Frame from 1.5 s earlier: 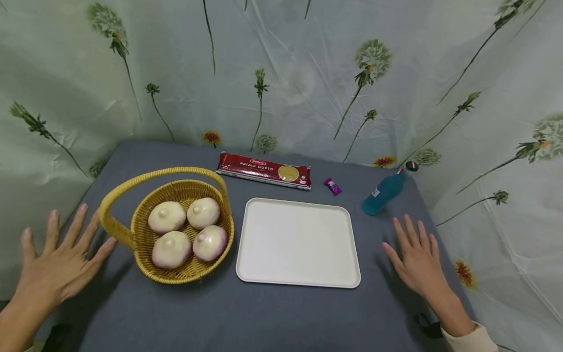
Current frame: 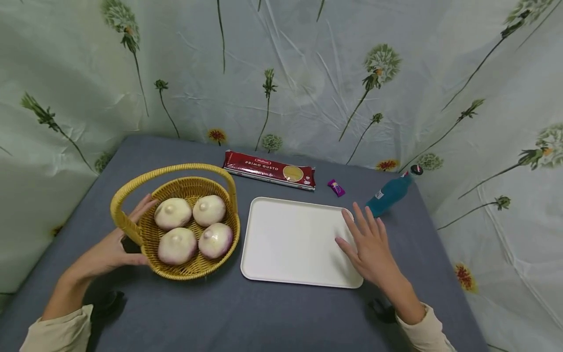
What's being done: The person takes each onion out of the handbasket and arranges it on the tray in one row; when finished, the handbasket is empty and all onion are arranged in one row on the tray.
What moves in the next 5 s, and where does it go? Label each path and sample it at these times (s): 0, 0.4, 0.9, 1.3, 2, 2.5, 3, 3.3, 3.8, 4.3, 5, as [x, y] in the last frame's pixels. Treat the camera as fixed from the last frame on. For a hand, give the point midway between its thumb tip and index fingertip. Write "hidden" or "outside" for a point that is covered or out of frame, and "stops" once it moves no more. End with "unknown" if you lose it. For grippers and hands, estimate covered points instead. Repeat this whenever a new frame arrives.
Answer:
peeled white-purple onion: [216, 241] [216, 241] [216, 241] [216, 241] [216, 241] [216, 241] [214, 243] [213, 244] [212, 242] [221, 235] [249, 215]

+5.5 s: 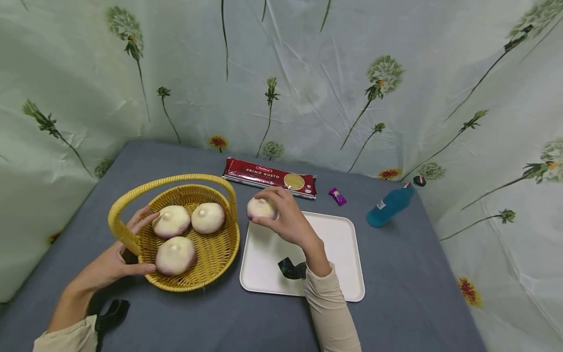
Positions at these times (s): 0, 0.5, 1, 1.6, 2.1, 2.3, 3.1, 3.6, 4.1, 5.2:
right hand: [250, 211] [256, 215] [256, 216] [256, 218] [255, 217] [254, 217] [241, 231] [217, 247] [190, 259] [164, 259]

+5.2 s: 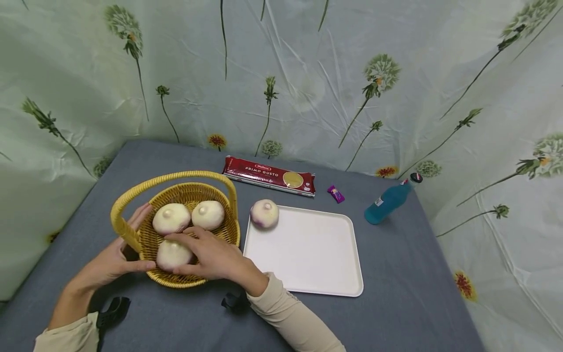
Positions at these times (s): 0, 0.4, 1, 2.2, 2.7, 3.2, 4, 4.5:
peeled white-purple onion: [175, 254] [176, 254] [180, 249] [213, 238] [236, 230] [261, 214] [287, 205] [294, 209]
right hand: [165, 256] [167, 257] [171, 253] [206, 243] [229, 235] [255, 218] [283, 206] [289, 208]

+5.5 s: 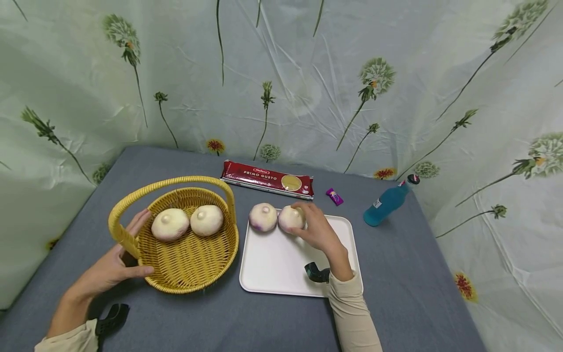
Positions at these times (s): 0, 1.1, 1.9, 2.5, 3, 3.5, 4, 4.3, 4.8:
peeled white-purple onion: [207, 220] [207, 220] [207, 220] [207, 220] [207, 220] [207, 220] [206, 221] [205, 227] [204, 234]
right hand: [287, 219] [278, 218] [244, 234] [220, 248] [203, 250] [192, 242] [191, 235] [192, 237] [190, 240]

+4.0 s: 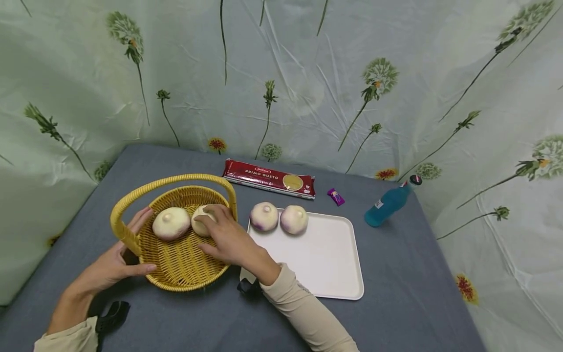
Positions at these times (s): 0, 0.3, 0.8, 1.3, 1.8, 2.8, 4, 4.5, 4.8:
peeled white-purple onion: [207, 220] [205, 226] [205, 232] [204, 236] [209, 240] [215, 240] [225, 238] [234, 235] [238, 233]
right hand: [192, 233] [193, 236] [191, 239] [190, 241] [195, 245] [203, 246] [213, 244] [222, 241] [228, 240]

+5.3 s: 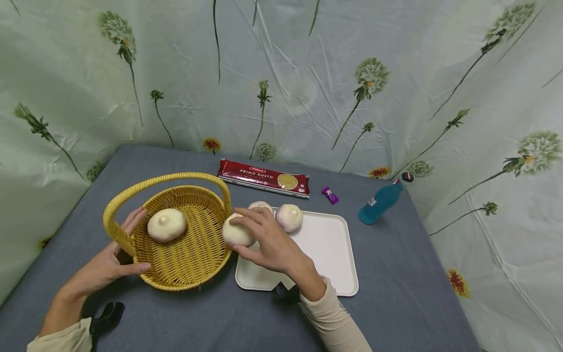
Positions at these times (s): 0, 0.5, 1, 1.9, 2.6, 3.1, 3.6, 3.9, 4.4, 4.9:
peeled white-purple onion: [239, 231] [244, 230] [251, 229] [265, 225] [274, 226] [281, 226] [284, 225] [290, 222] [297, 220] [309, 216]
right hand: [229, 238] [234, 236] [241, 234] [254, 230] [264, 230] [270, 230] [275, 228] [281, 225] [289, 222] [301, 218]

